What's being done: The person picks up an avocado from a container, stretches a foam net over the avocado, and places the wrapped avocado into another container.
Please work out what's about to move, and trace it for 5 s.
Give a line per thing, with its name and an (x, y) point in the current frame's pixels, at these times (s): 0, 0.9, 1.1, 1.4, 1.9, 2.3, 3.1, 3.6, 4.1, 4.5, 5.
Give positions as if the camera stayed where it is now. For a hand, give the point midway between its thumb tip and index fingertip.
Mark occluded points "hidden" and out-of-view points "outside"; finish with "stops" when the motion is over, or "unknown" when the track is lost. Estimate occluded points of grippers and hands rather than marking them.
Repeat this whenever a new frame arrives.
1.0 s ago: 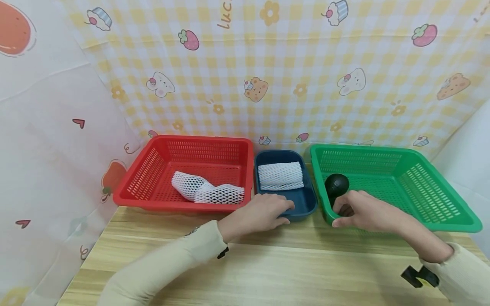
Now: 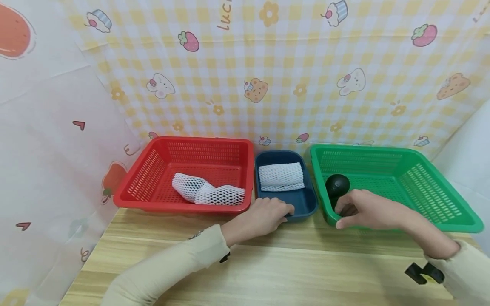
dark avocado: (338, 185) (338, 185) (338, 185) (336, 183) (336, 183) (336, 183) (347, 173) (341, 176) (327, 186) (319, 203) (312, 234)
right hand: (334, 222) (338, 181) (334, 183) (333, 186) (332, 185) (332, 186) (343, 174) (337, 179) (322, 190) (311, 206) (306, 240)

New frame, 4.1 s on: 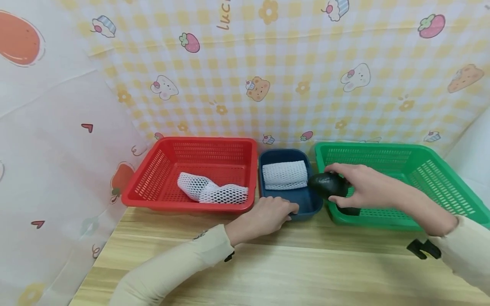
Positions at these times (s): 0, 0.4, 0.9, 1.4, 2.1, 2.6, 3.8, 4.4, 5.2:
dark avocado: (328, 184) (319, 201) (312, 233) (302, 249) stops
white foam net sleeve: (285, 174) (285, 174) (285, 174) (285, 174) (285, 174) (285, 174) (288, 175) (292, 176) (298, 172)
left hand: (292, 220) (292, 219) (292, 219) (292, 219) (293, 219) (309, 197) (303, 168) (293, 171) (299, 170)
right hand: (326, 188) (314, 204) (309, 238) (300, 254) stops

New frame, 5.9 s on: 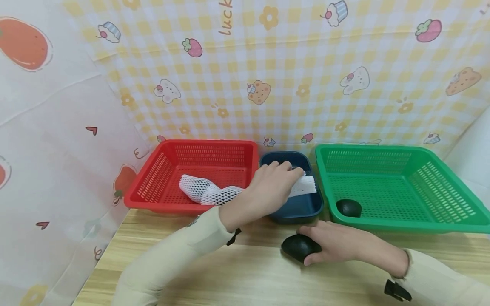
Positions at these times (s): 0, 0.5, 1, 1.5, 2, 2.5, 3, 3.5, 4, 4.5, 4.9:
white foam net sleeve: (297, 186) (293, 187) (292, 187) (292, 182) (298, 185) (301, 184) (298, 175) (278, 180) (273, 188) (275, 180) (275, 183)
left hand: (296, 182) (290, 186) (286, 187) (286, 181) (297, 181) (284, 178) (264, 179) (260, 176) (248, 161) (254, 170) (254, 172)
right hand: (298, 251) (298, 251) (301, 246) (309, 200) (313, 198) (327, 193) (321, 178) (301, 191) (297, 224) (314, 191) (300, 236)

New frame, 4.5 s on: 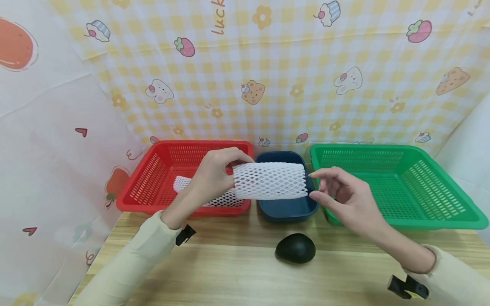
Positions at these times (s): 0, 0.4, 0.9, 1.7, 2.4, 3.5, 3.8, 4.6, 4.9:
dark avocado: (296, 248) (296, 248) (295, 250) (302, 229) (322, 190) (304, 192) (301, 192) (295, 195) (294, 193)
white foam net sleeve: (269, 181) (270, 183) (270, 188) (265, 188) (264, 189) (275, 190) (280, 192) stops
left hand: (248, 171) (249, 173) (250, 178) (245, 181) (245, 181) (250, 182) (273, 192) (286, 197) (285, 196)
right hand: (309, 191) (296, 237) (295, 255) (302, 230) (325, 194) (303, 193) (302, 193) (299, 194) (304, 195)

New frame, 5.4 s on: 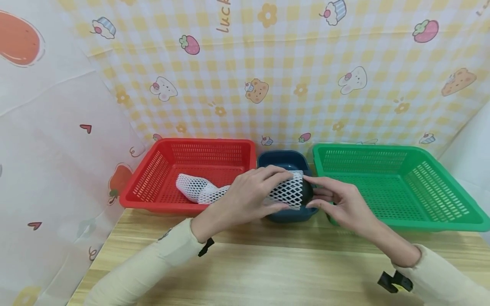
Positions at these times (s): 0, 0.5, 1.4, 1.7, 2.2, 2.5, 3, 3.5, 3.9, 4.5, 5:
dark avocado: (293, 191) (289, 191) (282, 193) (279, 193) (276, 194) (275, 193) (271, 194) (278, 198) (278, 193) (274, 196) (271, 201)
white foam net sleeve: (283, 190) (283, 190) (279, 193) (278, 193) (277, 194) (276, 193) (273, 194) (279, 198) (279, 193) (275, 196) (272, 201)
left hand: (289, 194) (288, 194) (285, 196) (286, 198) (287, 198) (286, 197) (282, 197) (289, 203) (282, 199) (277, 198) (271, 204)
right hand: (306, 194) (303, 195) (296, 195) (296, 195) (293, 194) (289, 194) (297, 186) (277, 193) (280, 190) (277, 194) (279, 200)

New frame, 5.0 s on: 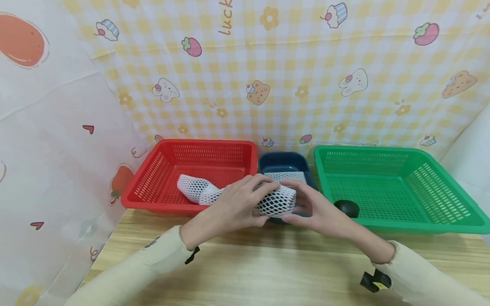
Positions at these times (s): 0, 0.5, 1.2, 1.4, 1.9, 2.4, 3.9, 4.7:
dark avocado: (273, 201) (254, 192) (211, 176) (193, 173) (166, 182) (170, 193) stops
white foam net sleeve: (273, 201) (256, 192) (212, 176) (194, 173) (168, 182) (168, 193) stops
left hand: (272, 204) (255, 195) (212, 178) (194, 175) (167, 185) (165, 191) (277, 204) (284, 220)
right hand: (280, 201) (315, 204) (330, 222) (330, 223) (330, 223) (329, 223) (336, 223) (334, 224)

